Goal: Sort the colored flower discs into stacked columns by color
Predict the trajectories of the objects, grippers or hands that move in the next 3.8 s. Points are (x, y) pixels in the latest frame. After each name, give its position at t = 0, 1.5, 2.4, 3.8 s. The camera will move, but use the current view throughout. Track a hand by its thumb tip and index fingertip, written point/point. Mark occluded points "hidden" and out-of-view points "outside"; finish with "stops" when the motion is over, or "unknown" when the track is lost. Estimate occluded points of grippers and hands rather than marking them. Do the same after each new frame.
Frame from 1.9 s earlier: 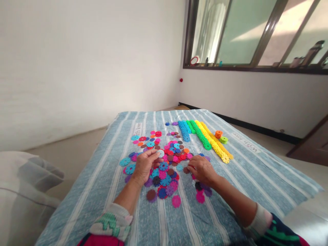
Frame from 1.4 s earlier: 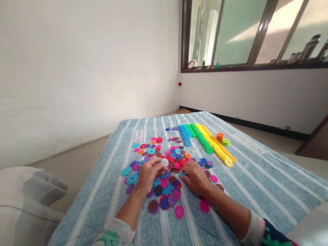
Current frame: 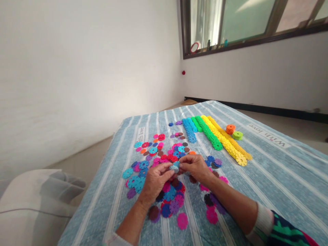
right hand: (179, 165)/(178, 167) (179, 173)/(175, 175) (178, 171)/(174, 172) (181, 169)/(178, 169)

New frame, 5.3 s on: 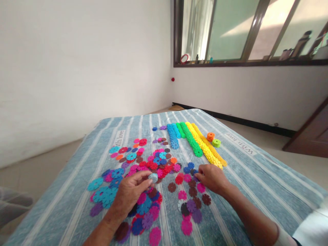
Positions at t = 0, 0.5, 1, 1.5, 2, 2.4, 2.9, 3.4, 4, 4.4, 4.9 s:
dark blue flower disc: (191, 165) (191, 165) (191, 165) (190, 165) (184, 148) (178, 136) stops
right hand: (197, 175)/(200, 178) (194, 175)/(196, 173) (195, 168)/(195, 172) (191, 167)/(191, 166) (186, 149)/(186, 150) (180, 138)/(179, 137) (180, 138)/(177, 137) (180, 131)/(179, 130) (184, 163)/(184, 166) (184, 168)/(182, 172) (184, 167)/(183, 171)

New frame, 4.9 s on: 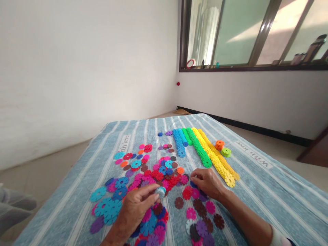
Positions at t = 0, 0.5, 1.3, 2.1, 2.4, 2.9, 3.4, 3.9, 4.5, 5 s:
stack of pale blue flower discs: (160, 193) (161, 194) (159, 193) (159, 194) (159, 194) (165, 171) (187, 140) (187, 141) stops
dark blue flower disc: (185, 144) (185, 144) (185, 144) (185, 145) (187, 147) (193, 170) stops
left hand: (158, 195)/(161, 187) (159, 197)/(161, 188) (157, 197)/(160, 189) (158, 197)/(161, 191) (157, 196)/(160, 190) (163, 174)/(164, 169) (185, 141)/(186, 142) (185, 142)/(186, 143) (182, 142)/(184, 142) (181, 142)/(183, 143)
right hand: (193, 179)/(191, 183) (193, 180)/(191, 184) (189, 147)/(188, 144) (187, 146)/(185, 144) (188, 148)/(189, 149) (195, 172)/(194, 172) stops

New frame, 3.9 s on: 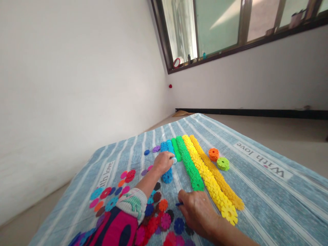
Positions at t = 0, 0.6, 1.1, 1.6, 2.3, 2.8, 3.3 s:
dark blue flower disc: (179, 204) (179, 204) (179, 204) (180, 204) (182, 209) stops
left hand: (174, 160)/(175, 161) (171, 161)/(174, 160) (170, 161)/(172, 161) (164, 161)/(166, 162) outside/(117, 245) outside outside
right hand: (183, 207)/(182, 205) (184, 206)/(183, 205) (183, 206)/(183, 205) (183, 206)/(183, 205) (186, 208)/(187, 205) (187, 207)/(188, 204) (187, 206)/(189, 203)

